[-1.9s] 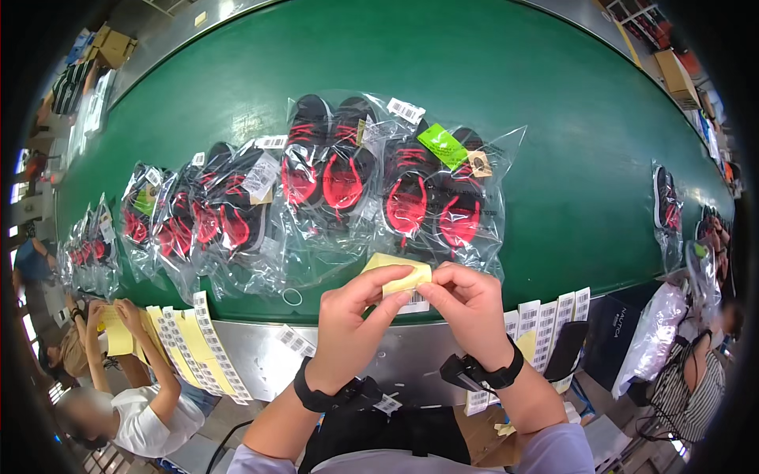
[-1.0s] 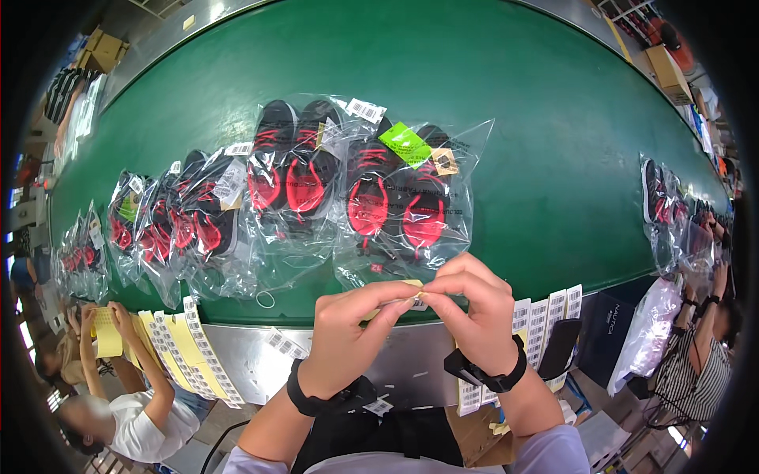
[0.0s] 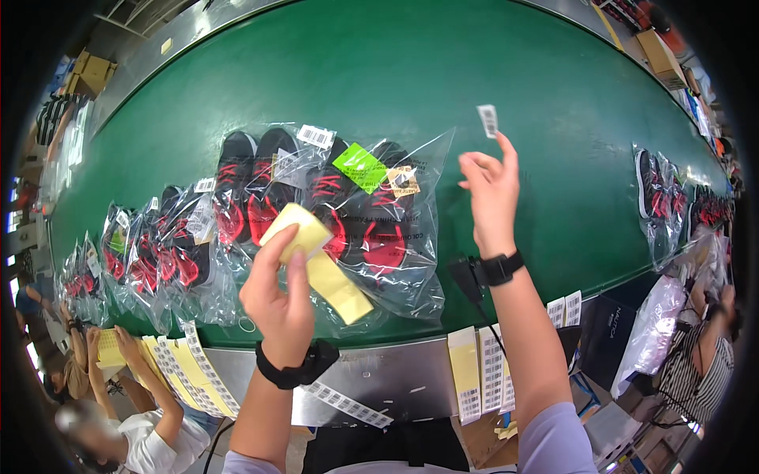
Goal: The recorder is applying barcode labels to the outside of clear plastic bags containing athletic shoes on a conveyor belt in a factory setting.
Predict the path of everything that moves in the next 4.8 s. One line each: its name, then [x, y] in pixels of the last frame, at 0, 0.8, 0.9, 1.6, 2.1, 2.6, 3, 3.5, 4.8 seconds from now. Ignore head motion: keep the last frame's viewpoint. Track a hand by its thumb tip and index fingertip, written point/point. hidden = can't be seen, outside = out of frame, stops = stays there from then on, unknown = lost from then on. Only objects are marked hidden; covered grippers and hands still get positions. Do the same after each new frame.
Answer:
yellow label backing strip: [318, 261] [339, 233] [342, 235] [340, 227] [330, 334] [303, 426] [277, 430] [273, 419] hidden
strip of barcode labels: [342, 403] [342, 403] [342, 403] [342, 403] [342, 403] [332, 386] [335, 391] [329, 367] [488, 337]
bagged pair of black and red shoes: [368, 225] [369, 224] [372, 226] [357, 226] [284, 240] stops
white barcode label: [487, 120] [462, 183] [458, 184] [425, 197] [342, 206] stops
left hand: [301, 255]/[293, 226] [423, 250]/[423, 221] [426, 251]/[426, 221] [406, 251]/[405, 228] [336, 374]/[337, 373] [310, 442]/[314, 450] [306, 424]/[311, 428] [310, 422]/[312, 420] [478, 304]/[480, 296]
right hand: [462, 157]/[492, 135] [475, 186]/[478, 186] [470, 186]/[473, 186] [445, 205]/[464, 182] [448, 322]/[444, 315] [339, 374]/[337, 363] [337, 367]/[330, 347] [347, 363]/[329, 348] [501, 309]/[501, 292]

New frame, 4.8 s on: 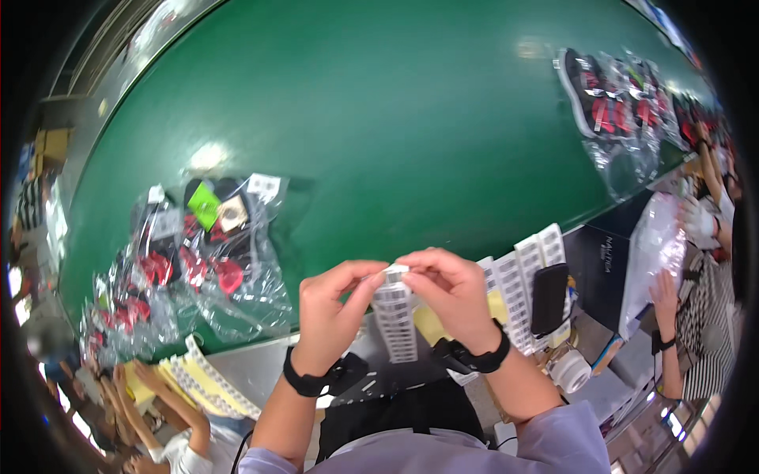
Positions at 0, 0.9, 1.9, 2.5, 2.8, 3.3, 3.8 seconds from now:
strip of barcode labels: [395, 314] [423, 298] [368, 313] [349, 253] [349, 270] [355, 269] [362, 268]
bagged pair of black and red shoes: [599, 113] [599, 113] [599, 113] [319, 194] [320, 199] [306, 199] [301, 193]
white barcode label: [396, 273] [395, 235] [408, 34] [346, 58] [296, 102] [296, 112] [328, 54]
left hand: [372, 279]/[376, 268] [357, 256]/[352, 220] [351, 289]/[359, 279] [339, 199]/[321, 169] [350, 200]/[331, 170] [351, 202]/[334, 173] [354, 195]/[342, 173]
right hand: [405, 279]/[398, 260] [417, 227]/[418, 224] [411, 100]/[433, 56] [374, 114]/[379, 69] [351, 91]/[350, 83] [324, 102]/[327, 102] [367, 48]/[366, 46]

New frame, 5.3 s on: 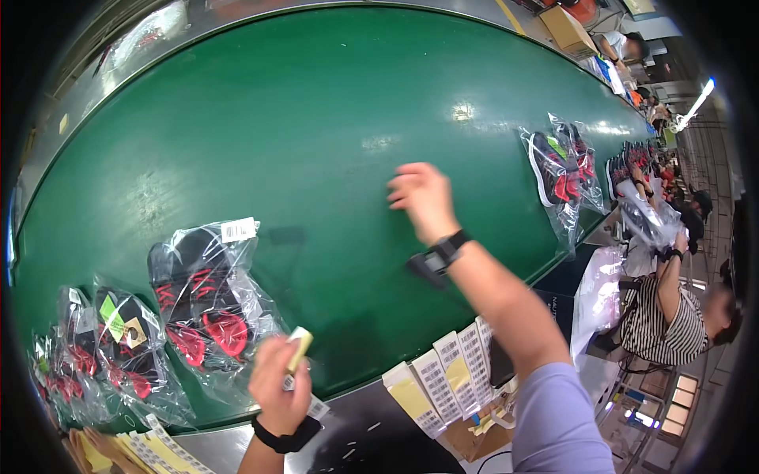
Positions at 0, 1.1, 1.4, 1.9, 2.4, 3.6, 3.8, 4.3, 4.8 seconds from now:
strip of barcode labels: [299, 370] [350, 387] [362, 403] [369, 384] [381, 380] [413, 326] [410, 319] [413, 326] [425, 324]
bagged pair of black and red shoes: [554, 175] [554, 175] [554, 175] [554, 175] [554, 175] [368, 258] [381, 262] [382, 262] [370, 260]
white barcode label: hidden [338, 367] [358, 379] [366, 370] [374, 370] [453, 174] [469, 196] [440, 237] [425, 249]
left hand: [300, 359]/[295, 341] [340, 384]/[337, 361] [356, 391]/[357, 374] [368, 377]/[370, 363] [381, 375]/[374, 357] [402, 311]/[393, 285] [414, 278]/[411, 251] [409, 294]/[412, 273] [421, 311]/[430, 294]
right hand: [399, 178]/[399, 169] [355, 393]/[364, 388] [382, 381]/[384, 368] [390, 371]/[393, 366] [404, 372]/[403, 359] [442, 210]/[456, 186] [453, 233]/[469, 205] [449, 236]/[453, 236] [437, 253]/[448, 228]

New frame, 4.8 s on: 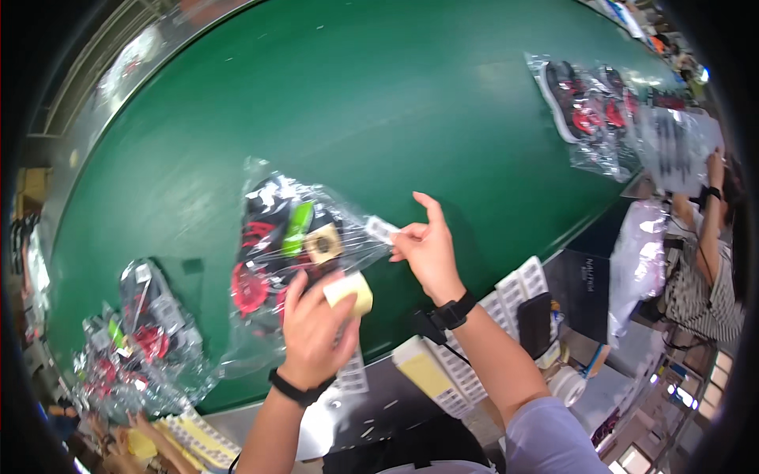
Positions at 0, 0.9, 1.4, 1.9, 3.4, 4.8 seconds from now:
strip of barcode labels: [352, 332] [320, 341] [342, 359] [353, 364] [374, 315] [406, 319]
bagged pair of black and red shoes: [291, 258] [188, 289] stops
bagged pair of black and red shoes: [573, 113] [417, 198] [308, 265] [308, 265] [313, 248] [256, 257]
white barcode label: [382, 230] [189, 211] stops
white barcode label: hidden hidden [320, 380] [326, 379] [342, 150] [249, 156]
left hand: [353, 315]/[354, 295] [268, 338]/[268, 319] [331, 365]/[329, 343] [346, 366]/[342, 344] [372, 312]/[357, 279] [391, 330]/[393, 312]
right hand: [395, 234]/[413, 199] [407, 244]/[395, 225] [346, 373]/[344, 365] [373, 357]/[371, 353] [353, 147]/[356, 146] [423, 308]/[420, 297]

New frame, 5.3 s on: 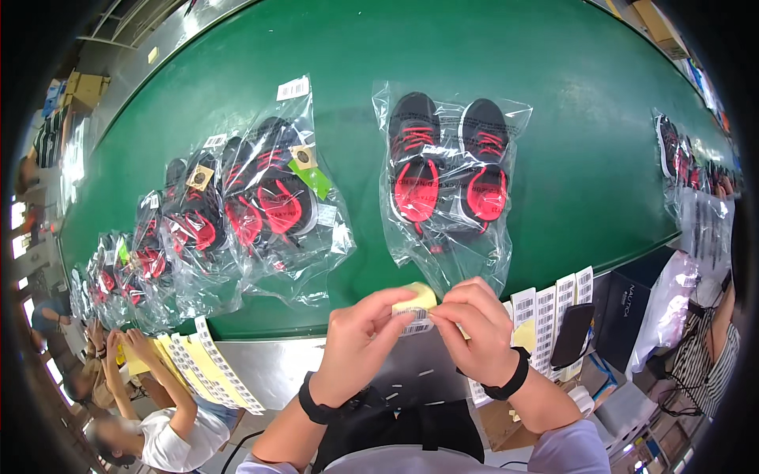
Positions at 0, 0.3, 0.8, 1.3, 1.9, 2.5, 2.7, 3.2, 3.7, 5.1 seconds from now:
strip of barcode labels: [414, 314] [407, 296] [442, 282] [449, 282] [487, 283] [457, 196] [440, 250] [477, 266] [460, 311] [475, 275]
bagged pair of black and red shoes: [448, 180] [448, 180] [437, 182] [438, 181] [346, 172] stops
bagged pair of black and red shoes: [669, 154] [669, 154] [669, 154] [669, 154] [669, 154] [659, 151] [659, 155] [479, 177] stops
white barcode label: [412, 314] [525, 195] [539, 108] [508, 115] [377, 96] stops
left hand: [411, 317]/[412, 288] [401, 300]/[393, 263] [435, 287]/[432, 256] [439, 283]/[440, 261] [478, 292]/[481, 275] [417, 142]/[415, 130] [413, 209]/[410, 206] [461, 252]/[461, 238] [438, 309]/[438, 291] [466, 272]/[462, 242]
right hand: [435, 316]/[438, 311] [544, 200]/[544, 205] [524, 142]/[537, 122] [521, 110]/[520, 113] [536, 129]/[546, 129] [648, 184]/[648, 177] [647, 176]/[646, 174] [544, 229]/[529, 208] [481, 311]/[486, 309] [579, 156]/[597, 139]

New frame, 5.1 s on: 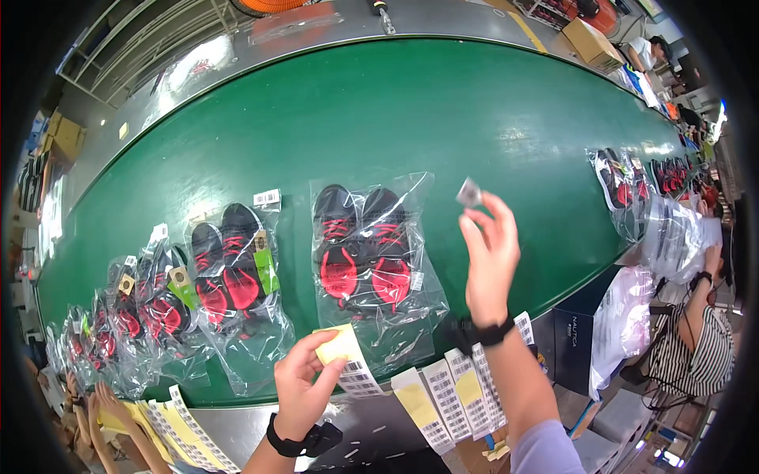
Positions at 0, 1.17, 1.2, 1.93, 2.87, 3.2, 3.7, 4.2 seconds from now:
strip of barcode labels: [350, 363] [421, 275] [417, 277] [323, 284] [344, 347] [337, 378] [362, 379] [386, 351]
bagged pair of black and red shoes: [370, 261] [376, 259] [369, 263] [275, 263] [277, 274] stops
bagged pair of black and red shoes: [617, 184] [617, 184] [617, 184] [607, 183] [392, 257] stops
white barcode label: [470, 193] [432, 205] [425, 205] [309, 200] stops
white barcode label: hidden hidden hidden hidden [347, 354] [333, 373] [356, 370] [437, 128]
left hand: [340, 360]/[333, 333] [405, 275]/[400, 246] [401, 277]/[398, 247] [287, 266]/[283, 243] [334, 340]/[334, 323] [334, 375]/[334, 355] [361, 376]/[359, 356] [378, 336]/[366, 304]
right hand: [460, 221]/[483, 195] [435, 204]/[440, 197] [435, 204]/[440, 193] [598, 209]/[602, 204] [373, 357]/[376, 352] [355, 381]/[360, 376] [379, 369]/[376, 364] [440, 168]/[453, 134]

